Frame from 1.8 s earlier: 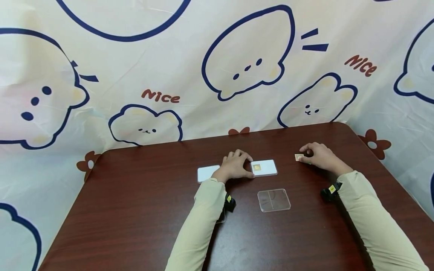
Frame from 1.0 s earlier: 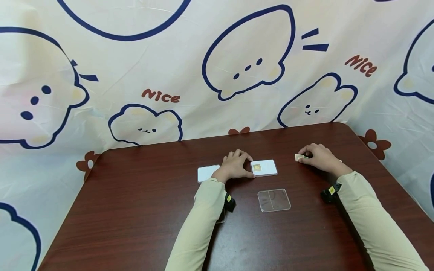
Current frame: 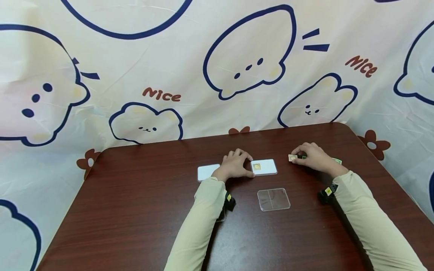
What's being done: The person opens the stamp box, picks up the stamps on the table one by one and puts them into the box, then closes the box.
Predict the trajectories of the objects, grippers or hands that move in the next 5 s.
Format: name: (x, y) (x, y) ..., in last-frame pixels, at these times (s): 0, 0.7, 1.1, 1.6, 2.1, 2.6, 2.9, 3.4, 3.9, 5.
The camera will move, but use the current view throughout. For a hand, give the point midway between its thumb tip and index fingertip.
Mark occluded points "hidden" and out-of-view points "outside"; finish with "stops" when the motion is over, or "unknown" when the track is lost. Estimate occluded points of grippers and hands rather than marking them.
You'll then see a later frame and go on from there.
yellow stamp: (293, 157) (273, 164) (270, 164) stops
left hand: (250, 168) (250, 168) (250, 168) (250, 168) (248, 165) (228, 160) (216, 160) (208, 165) (202, 168) (199, 174)
right hand: (289, 158) (269, 164) (266, 165) (266, 165) (269, 162) (284, 156) (291, 155) (298, 156) (301, 159) (302, 161)

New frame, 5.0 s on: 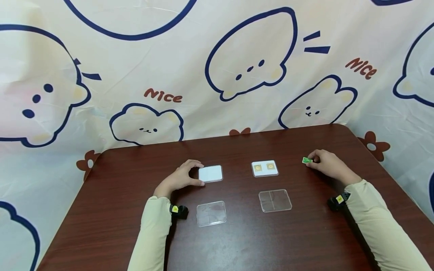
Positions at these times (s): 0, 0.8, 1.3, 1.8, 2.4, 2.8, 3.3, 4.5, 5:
green stamp: (307, 160) (306, 161) (306, 162) (302, 160) (282, 153) (261, 155) (237, 160) (207, 171) (206, 171)
right hand: (303, 162) (303, 162) (303, 163) (299, 160) (280, 154) (258, 155) (233, 161) (203, 171) (202, 171)

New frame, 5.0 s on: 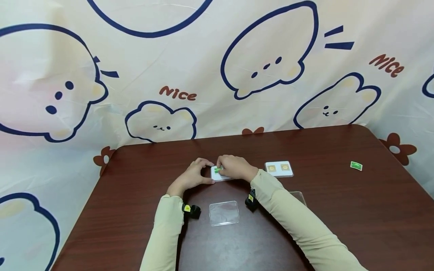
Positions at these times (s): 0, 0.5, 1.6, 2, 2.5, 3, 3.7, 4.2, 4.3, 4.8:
right hand: (215, 170) (214, 170) (258, 155) (291, 148) (325, 151) (345, 157) (353, 163) stops

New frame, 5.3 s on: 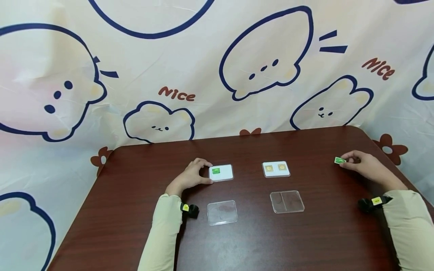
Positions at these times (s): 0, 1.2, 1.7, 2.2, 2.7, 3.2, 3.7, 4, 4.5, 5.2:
green stamp: (340, 161) (280, 155) (258, 158) (239, 164) (231, 169) (228, 169) stops
right hand: (336, 161) (277, 155) (256, 159) (236, 165) (227, 170) (223, 170) (222, 170) (222, 171) (226, 169) (227, 193)

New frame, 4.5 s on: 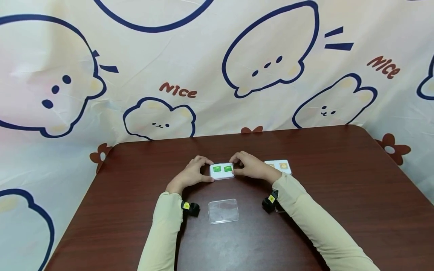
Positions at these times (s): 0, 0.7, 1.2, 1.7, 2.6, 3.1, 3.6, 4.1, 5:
clear plastic lid: (223, 211) (223, 211) (223, 211) (223, 211) (224, 210) (226, 202) (226, 188) (224, 177) (222, 171)
right hand: (227, 168) (228, 192) (226, 208) (225, 210) (226, 209) (229, 200) (229, 188) (226, 177) (222, 171)

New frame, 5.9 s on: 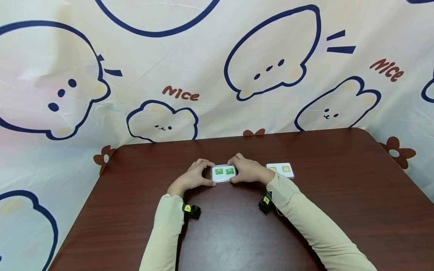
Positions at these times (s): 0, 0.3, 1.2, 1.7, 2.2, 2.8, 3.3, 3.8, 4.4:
right hand: (224, 173) (225, 172) (225, 172) (229, 171) (242, 169) (272, 187) (290, 202) stops

